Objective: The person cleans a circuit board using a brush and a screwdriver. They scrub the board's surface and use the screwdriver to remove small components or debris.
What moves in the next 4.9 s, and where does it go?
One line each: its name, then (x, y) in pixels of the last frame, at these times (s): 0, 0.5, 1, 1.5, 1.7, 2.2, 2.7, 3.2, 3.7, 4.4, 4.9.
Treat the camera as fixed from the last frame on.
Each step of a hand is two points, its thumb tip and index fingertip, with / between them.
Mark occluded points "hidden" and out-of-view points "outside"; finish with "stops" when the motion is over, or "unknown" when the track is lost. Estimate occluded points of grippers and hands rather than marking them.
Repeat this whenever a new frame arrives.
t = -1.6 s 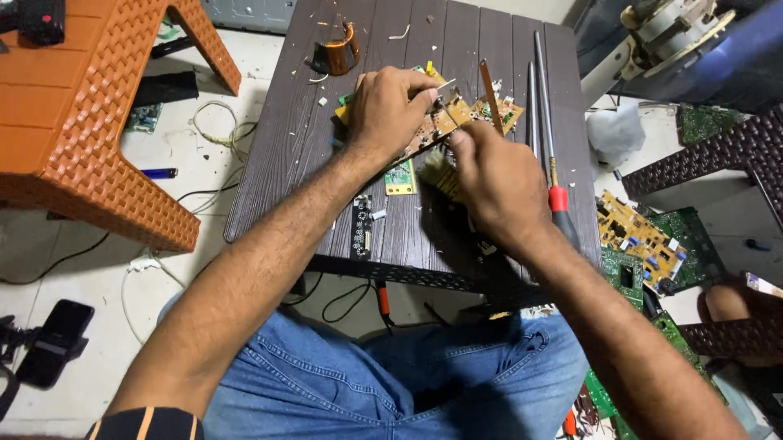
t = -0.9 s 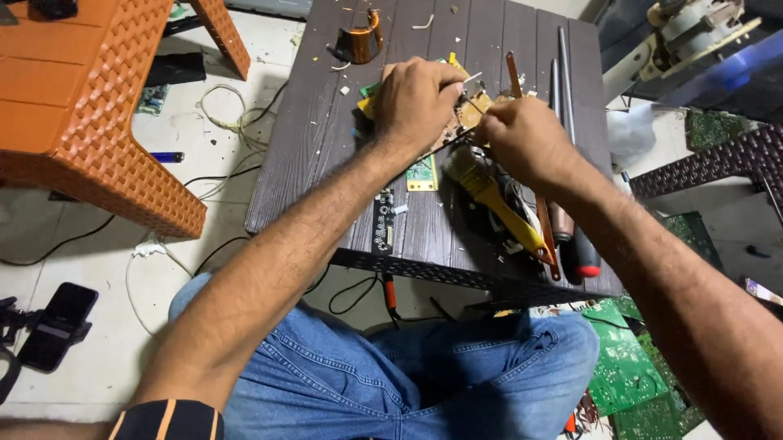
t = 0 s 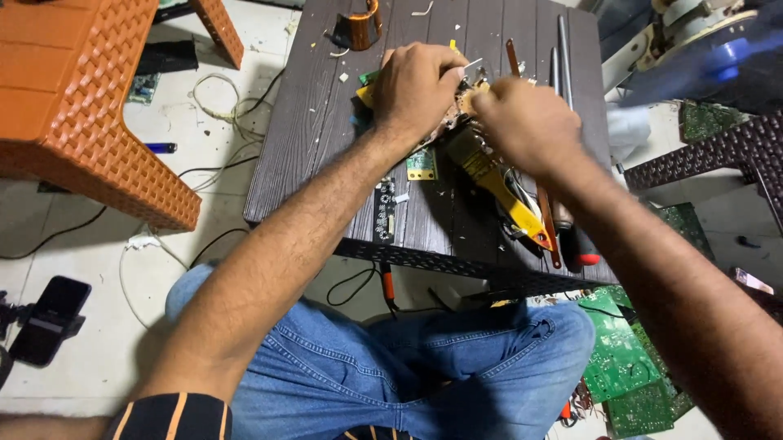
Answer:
yellow-brown circuit board: (449, 112) (455, 112) (455, 112) (463, 107) stops
small green-handled screwdriver: hidden hidden (472, 90) (484, 87) (506, 99) (524, 97) (517, 95) (514, 90) (508, 94) (512, 96) (517, 99)
left hand: (465, 68)/(471, 72) (464, 72)/(468, 67) (463, 72)/(469, 69) (476, 90)/(483, 82) (475, 91)/(483, 78) (464, 92)/(478, 64) stops
right hand: (478, 100)/(485, 111) (471, 111)/(485, 92) (482, 92)/(492, 105) (498, 58)/(493, 81) (513, 62)/(509, 86) (522, 96)/(527, 99) (521, 85)/(528, 70) (526, 76)/(535, 71) (527, 75)/(532, 76) (523, 81)/(536, 71) (519, 88)/(532, 69)

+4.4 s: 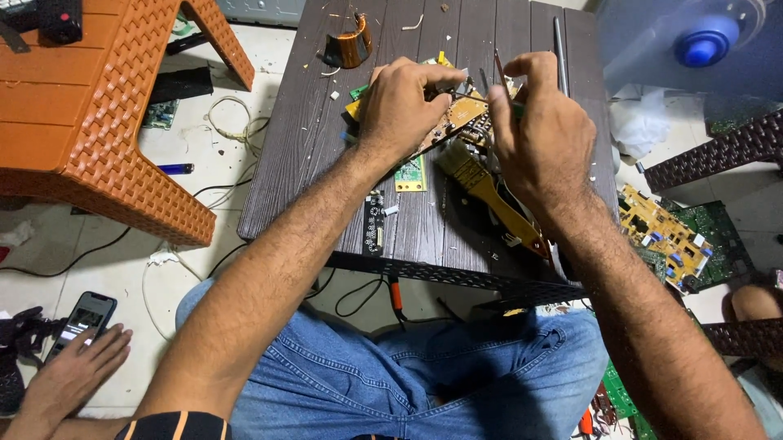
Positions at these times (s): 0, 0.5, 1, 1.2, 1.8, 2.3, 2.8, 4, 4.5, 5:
small green-handled screwdriver: (492, 104) (496, 106) (493, 107) (497, 104) (495, 105) (496, 108) (498, 107) (434, 168) stops
left hand: (449, 96)/(462, 75) (448, 96)/(460, 83) (448, 97)/(461, 82) (448, 94)/(461, 83) (448, 95)/(461, 82) (449, 93)/(461, 80) (446, 93)/(461, 82) (445, 98)/(454, 87) stops
right hand: (500, 88)/(513, 78) (495, 96)/(508, 77) (501, 101)/(510, 76) (498, 94)/(509, 77) (507, 91)/(520, 63) (491, 92)/(503, 74) (496, 99)/(502, 84) unknown

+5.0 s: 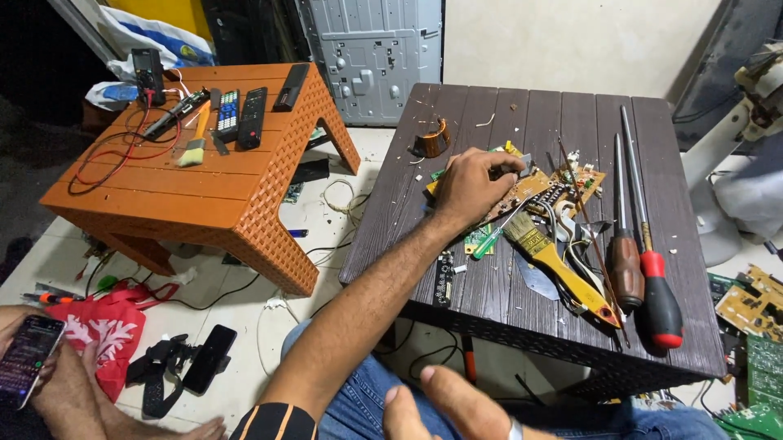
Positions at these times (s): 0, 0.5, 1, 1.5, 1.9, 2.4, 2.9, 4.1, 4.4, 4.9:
yellow-brown circuit board: (514, 193) (510, 190) (505, 192) (491, 193) (491, 193) (491, 193) (506, 189) (504, 189) (505, 189) (488, 188)
small green-handled screwdriver: (495, 235) (487, 231) (501, 247) (503, 261) (508, 267) (507, 268) (507, 262) (592, 93) (584, 113) (579, 121)
small silver metal heatsink plate: (524, 164) (520, 164) (517, 158) (511, 142) (428, 151) (414, 206) (412, 200) stops
left hand: (509, 180)/(518, 169) (504, 180)/(517, 167) (502, 172)/(517, 157) (502, 157)/(506, 132) (425, 160)/(423, 139) (419, 204)/(410, 180) (521, 172)/(518, 161) (519, 174)/(526, 166) (522, 183)/(526, 169) (514, 155)/(519, 148)
right hand: (383, 438)/(362, 370) (481, 267)/(478, 247) (492, 266)/(491, 252) (488, 302)/(494, 280) (487, 298)/(497, 280) (487, 301)/(494, 284) (486, 297)/(496, 280) (596, 108)/(594, 98) (591, 126)/(585, 116) (587, 131)/(582, 121)

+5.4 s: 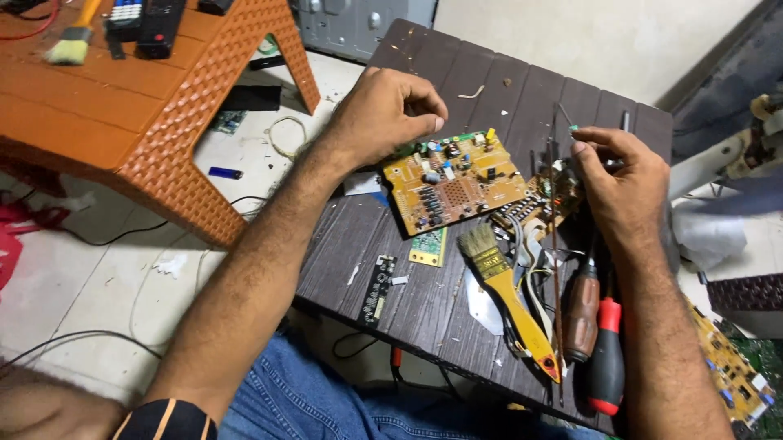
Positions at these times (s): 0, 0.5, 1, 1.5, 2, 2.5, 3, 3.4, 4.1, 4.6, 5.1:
yellow-brown circuit board: (454, 182) (454, 182) (454, 182) (454, 182) (472, 195) (481, 191) (474, 194) (483, 167) (462, 118) (505, 134) (526, 127)
left hand: (443, 120)/(444, 122) (364, 181)/(364, 172) (364, 179)/(362, 179) (356, 162)/(363, 157) (498, 174)/(493, 164) (489, 173)/(490, 174) (491, 180)/(490, 180) (499, 145)/(493, 139) (434, 114)/(467, 76) (510, 126)/(512, 113) (521, 138)/(514, 134)
right hand: (580, 144)/(575, 134) (577, 146)/(571, 136) (577, 147)/(573, 137) (577, 148)/(573, 137) (577, 148)/(575, 136) (570, 148)/(567, 133) (571, 148)/(565, 137) (572, 149)/(566, 137) (572, 150)/(571, 134) (596, 143)/(577, 129) (570, 145)/(548, 156)

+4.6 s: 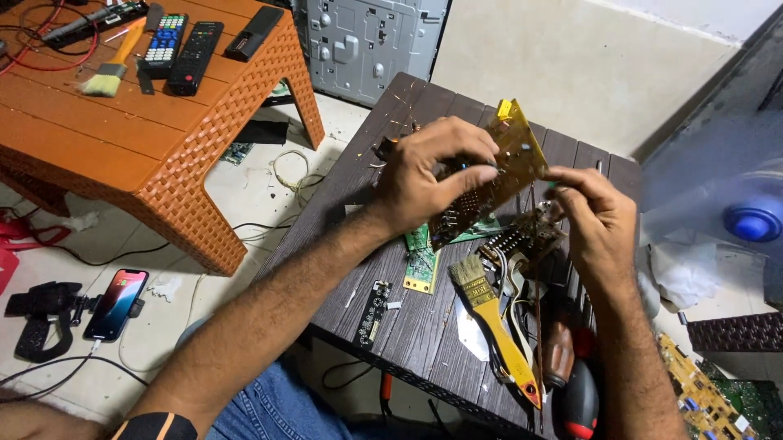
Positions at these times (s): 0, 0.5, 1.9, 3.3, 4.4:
yellow-brown circuit board: (489, 177) (507, 172) (476, 115) (494, 172) (491, 184)
small green-handled screwdriver: (551, 186) (535, 175) (496, 205) hidden hidden
yellow-handled paintbrush: (495, 328) (495, 328) (495, 328) (490, 307) (523, 251)
left hand: (493, 172)/(494, 161) (503, 182)/(496, 178) (470, 137)/(455, 109) (481, 177)/(441, 142) (463, 181)/(453, 180)
right hand: (569, 188)/(552, 175) (544, 189)/(526, 198) (508, 216)/(516, 222) (482, 336)/(506, 324) (527, 290)/(511, 260)

